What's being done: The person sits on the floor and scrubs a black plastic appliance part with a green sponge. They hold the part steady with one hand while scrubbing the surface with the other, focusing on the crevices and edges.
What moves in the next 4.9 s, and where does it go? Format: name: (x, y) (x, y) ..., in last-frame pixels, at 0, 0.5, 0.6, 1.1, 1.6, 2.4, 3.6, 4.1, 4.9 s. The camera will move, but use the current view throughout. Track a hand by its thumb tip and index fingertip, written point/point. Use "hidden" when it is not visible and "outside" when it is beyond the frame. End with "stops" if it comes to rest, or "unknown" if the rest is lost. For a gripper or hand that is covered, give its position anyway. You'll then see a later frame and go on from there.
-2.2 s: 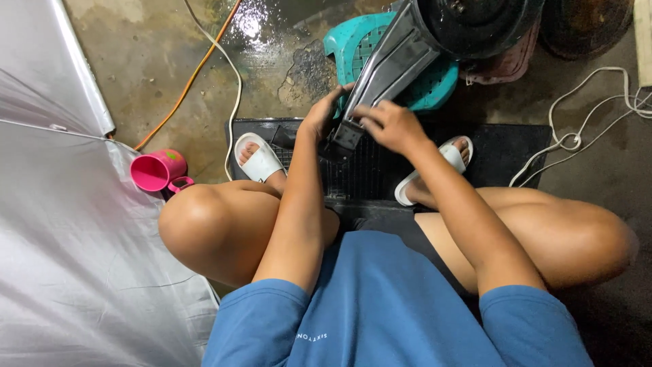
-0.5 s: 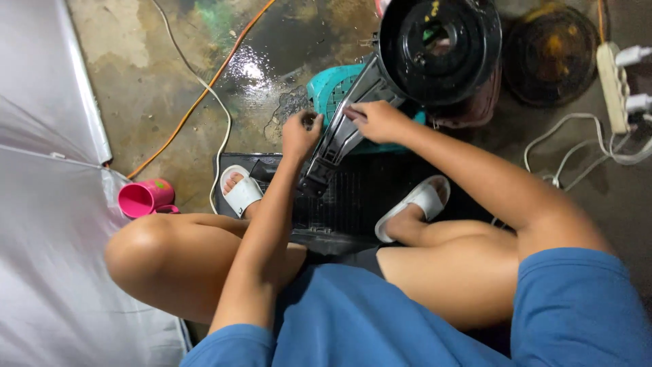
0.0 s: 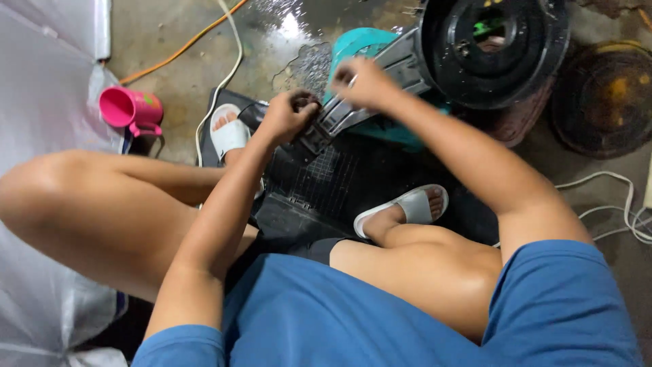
black round housing with long intake snout: (456, 56) (456, 57) (452, 57) (459, 57) (469, 54) (489, 46) (464, 53) stops
small dark scrubbing pad: (303, 102) (309, 109) (310, 103) (325, 96) (334, 89) hidden hidden hidden hidden
left hand: (312, 108)/(312, 101) (315, 111)/(313, 99) (316, 109)/(313, 97) (335, 102)/(329, 88) (345, 91)/(339, 77) (357, 81)/(358, 53) (367, 73)/(370, 45) (372, 69)/(374, 41) (356, 87)/(357, 58)
right hand: (333, 89)/(337, 86) (344, 61)/(357, 55) (352, 61)/(369, 52) (370, 63)/(377, 41) (389, 45)/(385, 35) (423, 23)/(424, 6) (401, 41)/(412, 19) stops

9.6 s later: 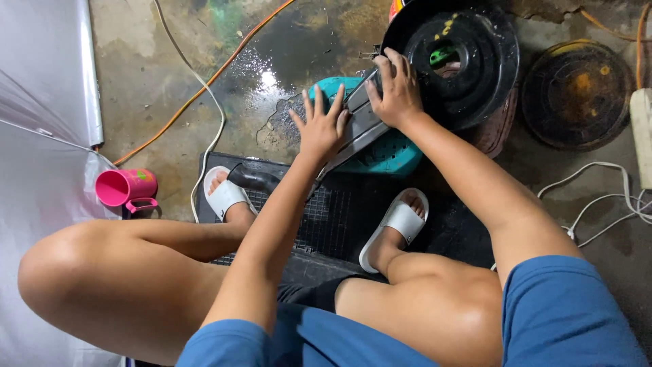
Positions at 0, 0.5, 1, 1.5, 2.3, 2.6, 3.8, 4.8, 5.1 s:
left hand: (347, 112)/(342, 87) (348, 114)/(342, 89) (349, 112)/(343, 87) (350, 114)/(343, 88) (338, 132)/(332, 106) (332, 141)/(326, 115) (344, 124)/(337, 97) (348, 123)/(340, 97) (351, 121)/(346, 95)

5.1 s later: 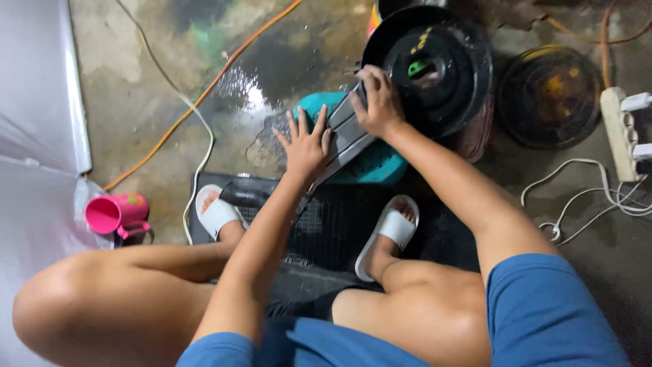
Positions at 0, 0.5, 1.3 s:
left hand: (332, 132)/(325, 107) (340, 117)/(334, 92) (350, 108)/(344, 82)

